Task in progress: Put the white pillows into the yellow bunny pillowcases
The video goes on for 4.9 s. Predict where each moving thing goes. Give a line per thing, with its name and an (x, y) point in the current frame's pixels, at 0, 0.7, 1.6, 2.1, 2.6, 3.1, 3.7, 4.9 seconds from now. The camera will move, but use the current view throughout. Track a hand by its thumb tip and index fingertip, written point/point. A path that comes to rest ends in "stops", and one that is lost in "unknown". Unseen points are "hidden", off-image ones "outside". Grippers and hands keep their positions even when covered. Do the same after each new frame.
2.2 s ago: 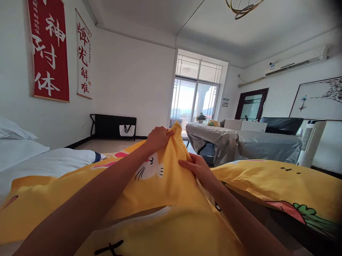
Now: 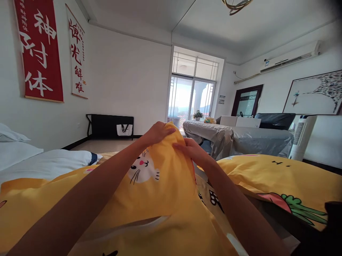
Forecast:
yellow bunny pillowcase with white pillow: (128, 210) (121, 205) (133, 202) (130, 190) (125, 184) (123, 186) (123, 190) (110, 198)
left hand: (178, 130)/(171, 135) (151, 148)/(144, 153) (168, 133)/(159, 138) (161, 129)/(154, 133) (153, 129)/(146, 131) (150, 130)/(144, 131) (155, 132)/(149, 135) (144, 138)/(141, 139)
right hand: (171, 145)/(171, 147) (176, 140)/(172, 140) (172, 157)/(172, 159) (170, 168)/(168, 175) (170, 164)/(168, 174) (165, 178)/(165, 179) (162, 169)/(159, 175) (157, 178)/(156, 179)

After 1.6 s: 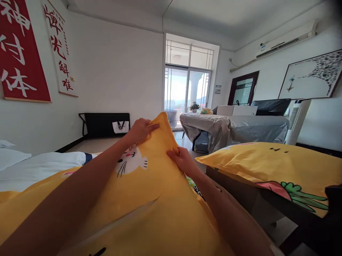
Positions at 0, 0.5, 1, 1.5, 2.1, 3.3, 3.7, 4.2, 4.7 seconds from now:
yellow bunny pillowcase with white pillow: (123, 206) (121, 192) (116, 186) (114, 188) (114, 193) (104, 199) (97, 209) (81, 221) (83, 223)
left hand: (160, 126)/(150, 133) (152, 123)/(145, 128) (143, 123)/(137, 127) (141, 125)/(135, 126) (146, 127)/(141, 130) (137, 134)/(134, 135) (109, 194)/(113, 186) (98, 201)/(104, 191) (97, 202)/(101, 195)
right hand: (166, 152)/(167, 154) (165, 164)/(164, 171) (166, 160)/(165, 169) (162, 174)/(161, 175) (158, 166)/(156, 171) (154, 174)/(153, 175) (158, 184)/(158, 187) (162, 197)/(164, 197) (172, 204)/(175, 205)

